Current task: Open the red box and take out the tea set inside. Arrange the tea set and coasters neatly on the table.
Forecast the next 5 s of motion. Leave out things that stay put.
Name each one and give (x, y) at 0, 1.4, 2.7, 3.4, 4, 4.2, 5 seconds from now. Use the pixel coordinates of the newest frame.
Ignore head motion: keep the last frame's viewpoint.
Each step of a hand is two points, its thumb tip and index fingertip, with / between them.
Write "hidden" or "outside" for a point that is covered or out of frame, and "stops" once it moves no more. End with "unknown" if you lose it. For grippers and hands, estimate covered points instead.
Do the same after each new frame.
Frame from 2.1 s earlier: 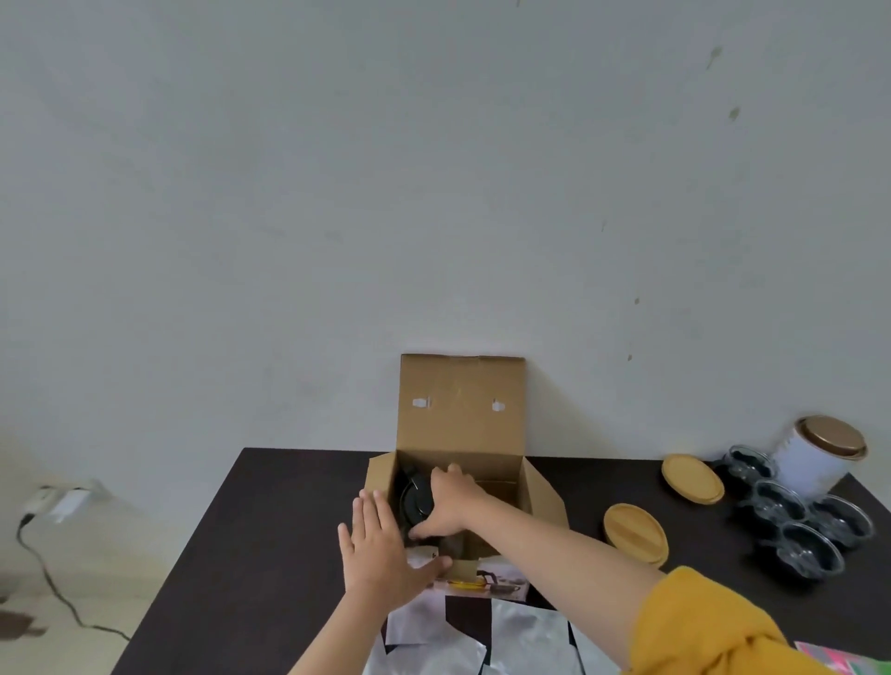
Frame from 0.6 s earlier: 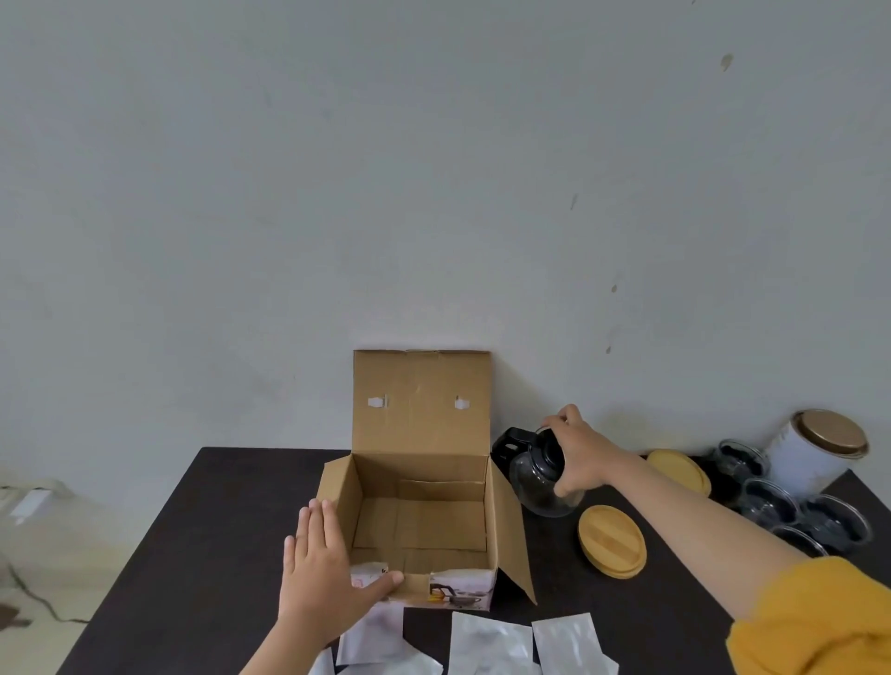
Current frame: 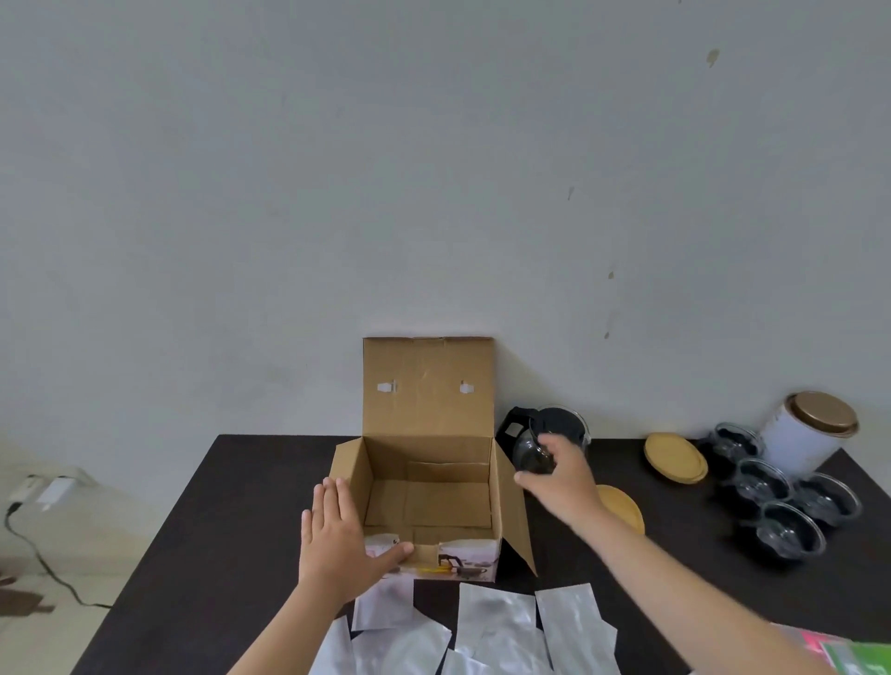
red cardboard box: (430, 480) (418, 479) (403, 504) stops
left hand: (414, 541)/(339, 476) (388, 551)/(347, 495) (385, 553)/(337, 492) (334, 535)/(320, 508) (339, 526)/(329, 516) (338, 520)/(330, 518) (353, 522)/(361, 490)
right hand: (517, 478)/(537, 436) (462, 517)/(479, 486) (452, 523)/(478, 477) (458, 543)/(467, 505) (455, 545)/(467, 511) (456, 550)/(467, 514) (417, 575)/(408, 562)

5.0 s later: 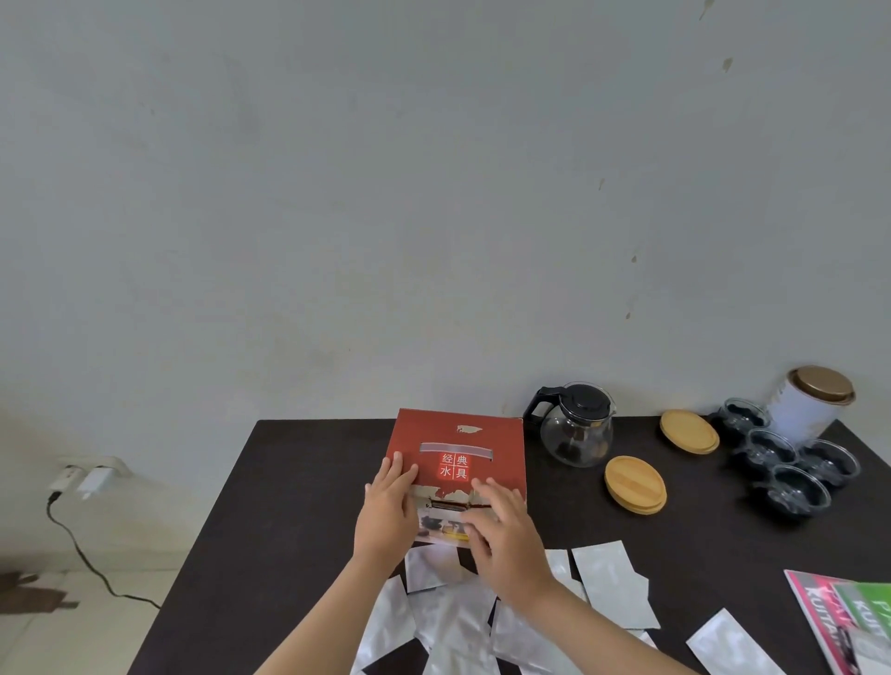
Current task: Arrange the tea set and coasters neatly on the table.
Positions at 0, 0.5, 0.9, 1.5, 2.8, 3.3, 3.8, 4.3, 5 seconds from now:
red cardboard box: (455, 470) (456, 469) (456, 468) (455, 442) (453, 423) stops
striped round wooden coaster: (635, 482) (635, 482) (635, 482) (635, 482) (634, 466) (643, 462) (699, 470) (712, 468) (712, 468)
round wooden coaster: (688, 430) (688, 430) (688, 430) (688, 430) (688, 430) (688, 430) (688, 430) (681, 424) (634, 426)
left hand: (408, 486)/(411, 458) (432, 500)/(412, 458) (435, 502)/(413, 458) (430, 473)/(417, 440) (599, 499)/(549, 464) (595, 498)/(544, 483) stops
right hand: (470, 530)/(462, 519) (461, 533)/(455, 521) (457, 516)/(466, 485) (465, 466)/(516, 420) (616, 490)/(633, 455) (624, 495)/(637, 444) (687, 508)/(687, 455) (673, 449)/(690, 416) (621, 448)/(634, 415)

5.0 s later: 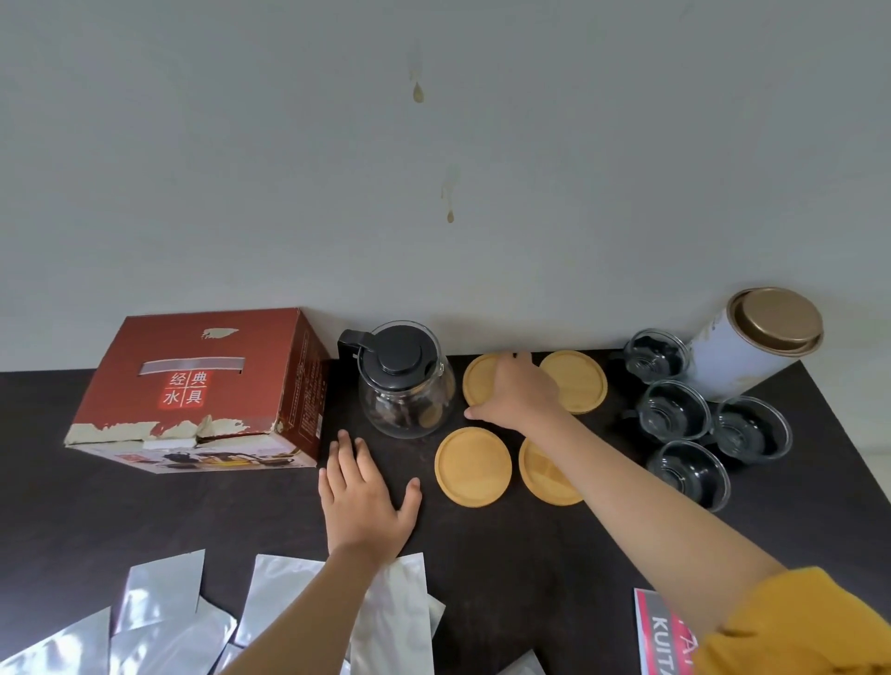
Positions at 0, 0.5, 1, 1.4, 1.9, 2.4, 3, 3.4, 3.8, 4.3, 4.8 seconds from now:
glass cup with black handle: (654, 356) (654, 356) (637, 347) (637, 344) (529, 352) (491, 367) (500, 372) stops
glass cup with black handle: (672, 413) (672, 413) (672, 413) (672, 413) (672, 413) (672, 413) (661, 416) (646, 397) (589, 369) (573, 370) (586, 373)
right hand: (466, 410)/(502, 356) (477, 394)/(510, 364) (627, 369)/(648, 365) (624, 369)/(653, 359) (504, 367)/(546, 338) (467, 378)/(505, 345) (618, 427)/(664, 368) (629, 417)/(662, 386) (572, 392)/(600, 351) (556, 388)/(583, 340) (612, 474)/(662, 436)

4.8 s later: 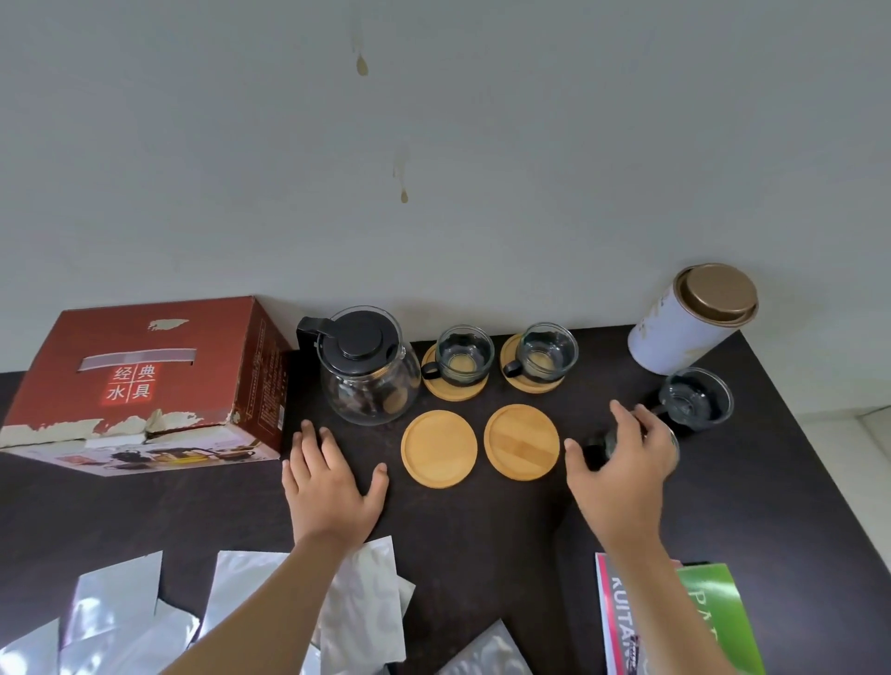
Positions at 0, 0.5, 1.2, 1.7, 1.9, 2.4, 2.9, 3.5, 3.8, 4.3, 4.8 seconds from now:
glass cup with black handle: (640, 445) (645, 448) (476, 441) (439, 439) stops
glass cup with black handle: (695, 399) (695, 399) (695, 399) (695, 399) (695, 399) (695, 399) (697, 394) (547, 428) (527, 426) stops
left hand: (379, 464)/(324, 437) (379, 465)/(325, 438) (380, 463)/(326, 436) (379, 464)/(324, 437) (373, 464)/(318, 437) (379, 464)/(325, 438) (379, 465)/(323, 439) (379, 464)/(324, 437) (379, 465)/(324, 436) (378, 465)/(326, 438) (418, 493)/(379, 450)
right hand: (572, 447)/(616, 407) (601, 447)/(674, 444) (440, 463)/(497, 424) (405, 464)/(470, 419) (407, 470)/(473, 420) (609, 425)/(672, 437) (658, 374)/(733, 398) (502, 424)/(572, 414) (485, 419)/(556, 411) (487, 440)/(580, 425) (567, 454)/(625, 426)

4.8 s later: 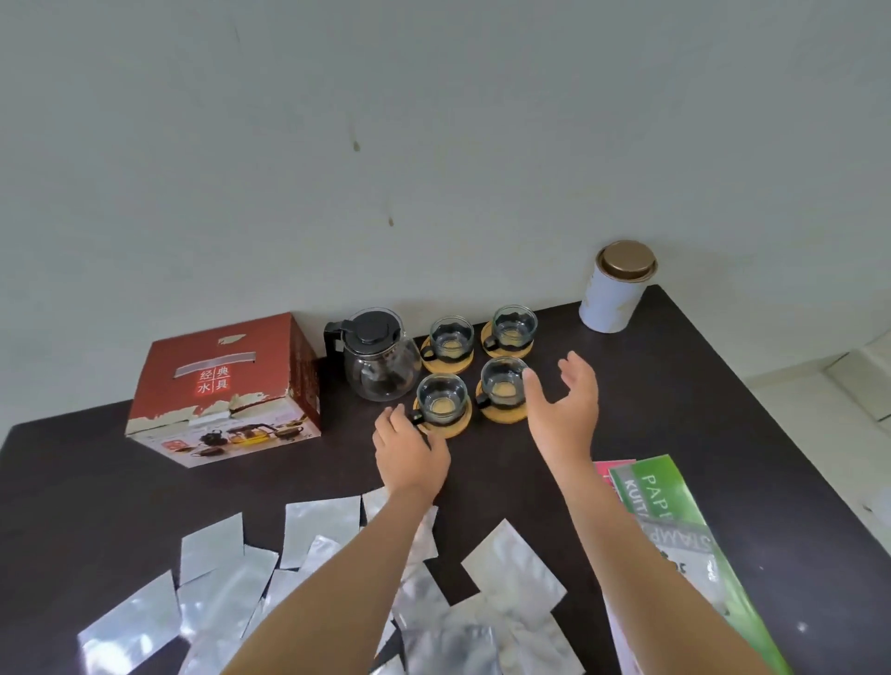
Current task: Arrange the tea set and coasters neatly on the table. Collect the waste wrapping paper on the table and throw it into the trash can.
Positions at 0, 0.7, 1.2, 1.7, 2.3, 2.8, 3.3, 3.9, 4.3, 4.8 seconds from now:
white tea canister: (613, 294) (604, 298) (597, 286) (579, 292) (576, 306) stops
gold canister lid: (626, 259) (627, 259) (658, 270) (597, 374) stops
pile of silver wrapping papers: (327, 578) (327, 578) (327, 578) (327, 578) (327, 578) (327, 578) (351, 579) (335, 585) (335, 581) (318, 601)
left hand: (432, 433)/(399, 408) (637, 310)/(583, 277) (637, 296)/(586, 274) (615, 303)/(562, 276) (610, 315)/(544, 292) (476, 452)/(425, 432) outside outside outside (216, 625)/(152, 626)
right hand: (528, 373)/(567, 352) (614, 264)/(639, 247) (640, 275)/(679, 253) (583, 383)/(616, 352) (580, 384)/(619, 350) (506, 497)/(538, 446) outside/(469, 645) outside (378, 633)/(418, 576) (376, 565)/(410, 512)

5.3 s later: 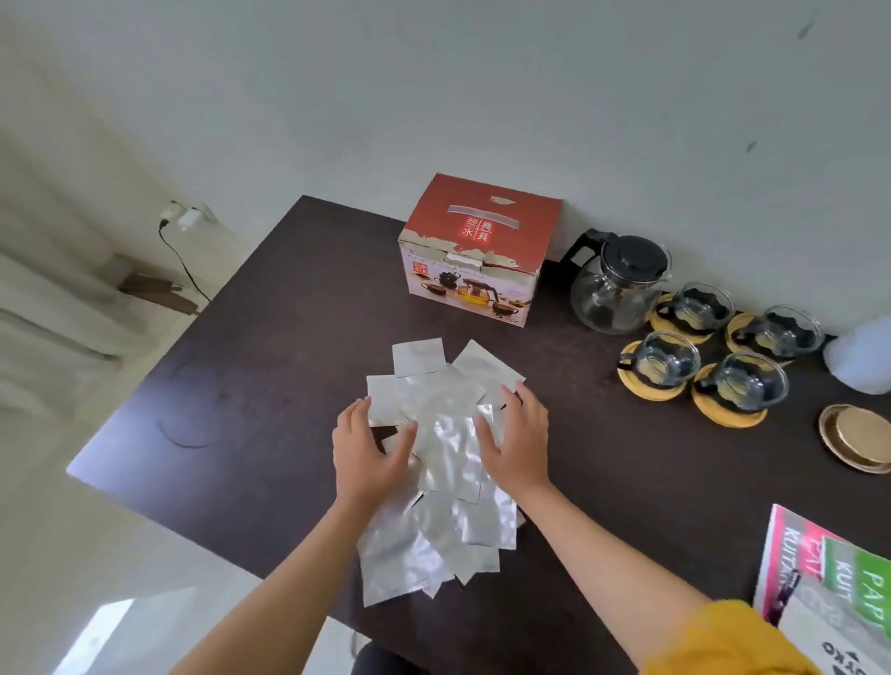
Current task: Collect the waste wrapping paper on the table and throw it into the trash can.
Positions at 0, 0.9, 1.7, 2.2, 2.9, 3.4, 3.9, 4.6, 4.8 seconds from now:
pile of silver wrapping papers: (440, 470) (437, 448) (440, 435) (441, 447) (426, 456) (428, 458) (424, 461) (415, 464) (413, 463)
left hand: (412, 422)/(371, 397) (415, 458)/(360, 409) (436, 522)/(374, 424) (435, 514)/(378, 424) (434, 542)/(371, 423) (436, 534)/(369, 425) (424, 510)/(363, 421) (381, 426)/(395, 409) (364, 458)/(347, 429)
right hand: (480, 412)/(498, 390) (468, 522)/(514, 434) (451, 383)/(483, 355) (398, 382)/(407, 355) (422, 443)/(463, 385) (450, 446)/(491, 403) (434, 447)/(473, 400) (385, 522)/(444, 421) (398, 490)/(455, 401)

